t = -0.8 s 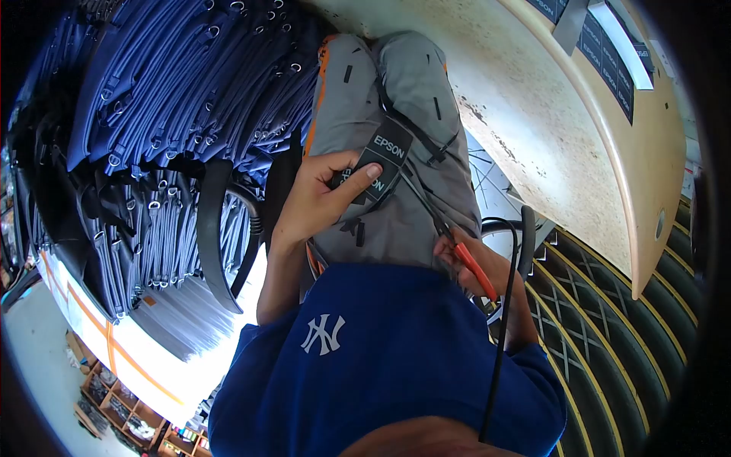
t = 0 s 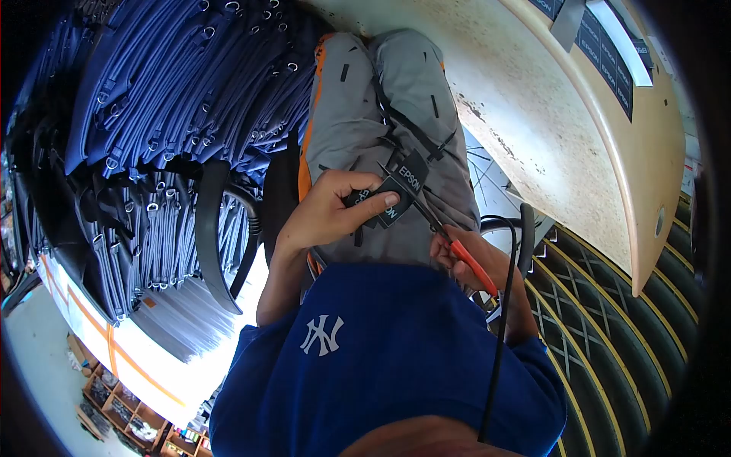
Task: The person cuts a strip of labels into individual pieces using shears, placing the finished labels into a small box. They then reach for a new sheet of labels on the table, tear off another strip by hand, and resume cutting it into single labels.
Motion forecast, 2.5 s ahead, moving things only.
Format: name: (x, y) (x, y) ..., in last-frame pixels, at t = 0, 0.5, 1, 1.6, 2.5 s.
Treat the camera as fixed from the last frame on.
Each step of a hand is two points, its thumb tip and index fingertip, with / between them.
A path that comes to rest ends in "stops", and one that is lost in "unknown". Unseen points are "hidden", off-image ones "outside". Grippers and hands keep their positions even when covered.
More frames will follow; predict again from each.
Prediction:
orange-handled shears: (448, 238) (449, 240) (445, 238) (471, 218) (469, 215)
black EPSON labels: (391, 194) (388, 195) (378, 208) (368, 151) hidden
left hand: (394, 200)/(383, 212) (391, 199)/(379, 213) (390, 202)/(378, 217) (381, 155)/(365, 156) (392, 147)/(388, 132)
right hand: (453, 271)/(442, 256) (437, 260)/(452, 265) (436, 262)/(458, 265) (458, 232)/(470, 245) (456, 228)/(467, 240)

